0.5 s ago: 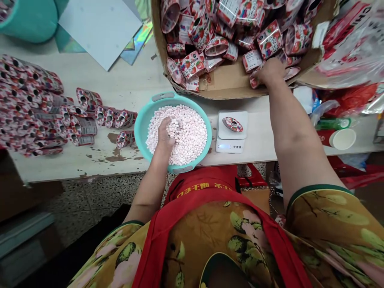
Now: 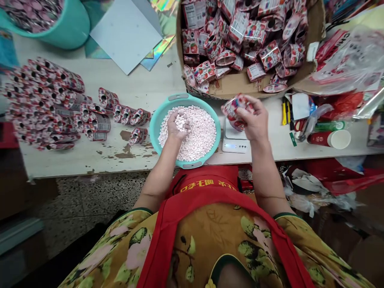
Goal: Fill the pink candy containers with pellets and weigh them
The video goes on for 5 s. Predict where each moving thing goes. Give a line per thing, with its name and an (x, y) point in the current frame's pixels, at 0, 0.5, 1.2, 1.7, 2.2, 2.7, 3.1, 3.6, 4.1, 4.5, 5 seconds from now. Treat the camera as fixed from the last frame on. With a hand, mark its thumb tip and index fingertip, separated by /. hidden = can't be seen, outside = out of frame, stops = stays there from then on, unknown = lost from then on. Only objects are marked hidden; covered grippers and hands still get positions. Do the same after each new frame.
pink candy container: (236, 124) (236, 124) (236, 124) (236, 124) (236, 124) (236, 124) (236, 124) (241, 125) (222, 126) (208, 136) (203, 131)
pink candy container: (239, 108) (190, 127) (191, 125) (193, 127) (198, 127) (203, 128) (208, 130) (266, 129) (244, 120) (238, 120) (238, 120)
right hand: (234, 110)/(240, 98) (184, 134)/(185, 126) (187, 131)/(187, 122) (188, 132)/(189, 124) (191, 132)/(191, 126) (197, 134)/(199, 122) (203, 135)/(205, 126) (259, 128)/(266, 124) (230, 131)/(239, 119) (205, 140)/(210, 135) (201, 137)/(206, 131)

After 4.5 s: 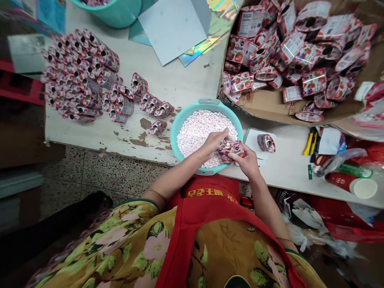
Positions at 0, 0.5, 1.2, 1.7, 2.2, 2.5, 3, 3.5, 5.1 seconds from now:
pink candy container: (231, 150) (229, 145) (228, 138) (137, 123) (144, 123) stops
pink candy container: (266, 143) (266, 143) (266, 143) (266, 143) (268, 143) (253, 143) (227, 140) (245, 145) hidden
pink candy container: (309, 116) (309, 116) (309, 116) (309, 116) (309, 116) (309, 116) (309, 116) (309, 116) (253, 136)
left hand: (231, 125)/(231, 140) (227, 125)/(225, 137) (220, 140)/(221, 138) (139, 126)/(136, 128) (158, 115)/(161, 125) (223, 114)/(223, 128) (231, 116)/(233, 118) (230, 113)/(228, 118) unknown
right hand: (228, 154)/(232, 148) (225, 151)/(230, 144) (219, 144)/(226, 134) (304, 143)/(306, 140) (263, 143)/(273, 141) (247, 146)/(255, 140) (222, 144)/(226, 135) (242, 149)/(249, 142) (254, 140)/(258, 129)

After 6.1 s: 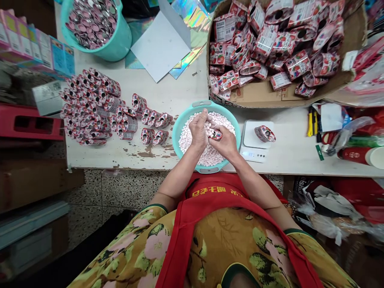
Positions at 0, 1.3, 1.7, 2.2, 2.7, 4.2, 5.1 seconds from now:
pink candy container: (265, 134) (265, 134) (265, 134) (265, 134) (265, 134) (237, 140) (170, 103)
pink candy container: (215, 134) (236, 138) (232, 139) (222, 139) (284, 152) (265, 131) (265, 131)
left hand: (204, 107)/(209, 120) (219, 120)/(217, 122) (209, 116)/(208, 129) (208, 108)/(212, 126) (242, 130)/(244, 128) (229, 131)/(230, 132) (178, 109)/(176, 109)
right hand: (210, 139)/(211, 130) (229, 141)/(234, 131) (225, 143)/(229, 133) (217, 143)/(217, 134) (278, 152)/(288, 146) (232, 147)/(240, 136) (285, 149)/(290, 147)

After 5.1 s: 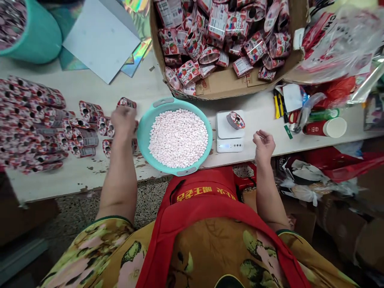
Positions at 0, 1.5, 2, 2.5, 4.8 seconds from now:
pink candy container: (236, 120) (126, 151) (124, 141) (116, 139) (116, 139)
pink candy container: (189, 72) (189, 72) hidden hidden (186, 131)
left hand: (138, 111)/(137, 112) (132, 153)/(128, 147) (128, 145)/(120, 139) (147, 138)/(138, 130) (151, 111)/(161, 122)
right hand: (254, 135)/(260, 132) (185, 88)/(192, 72) unknown

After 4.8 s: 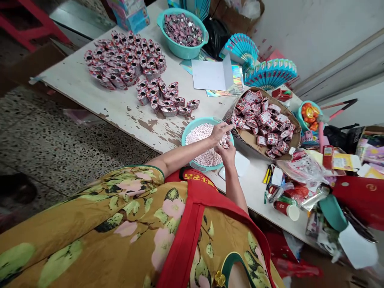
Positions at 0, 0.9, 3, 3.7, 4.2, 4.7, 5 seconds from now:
pink candy container: (224, 143) (229, 142) (244, 161) stops
pink candy container: hidden hidden hidden (225, 146) (220, 139) (223, 142) (222, 143)
left hand: (234, 122)/(228, 129) (238, 118)/(234, 127) (214, 125)/(215, 131) (229, 118)/(228, 127) unknown

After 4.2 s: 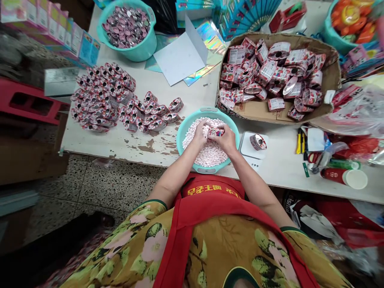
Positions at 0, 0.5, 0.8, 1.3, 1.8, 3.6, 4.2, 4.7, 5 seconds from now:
pink candy container: (258, 142) (258, 142) (258, 142) (258, 142) (258, 142) (258, 142) (258, 142) (263, 137) (230, 134)
pink candy container: (217, 132) (221, 133) (220, 137) (217, 136) (219, 136) (217, 139) (252, 153) (275, 151) (262, 143)
right hand: (210, 137)/(217, 129) (216, 138)/(224, 128) (213, 141)/(217, 132) (210, 139)/(213, 131) (213, 139)/(216, 132) (211, 143)/(212, 134) (245, 153)/(251, 146) (272, 150)/(276, 149) (255, 140)/(266, 136)

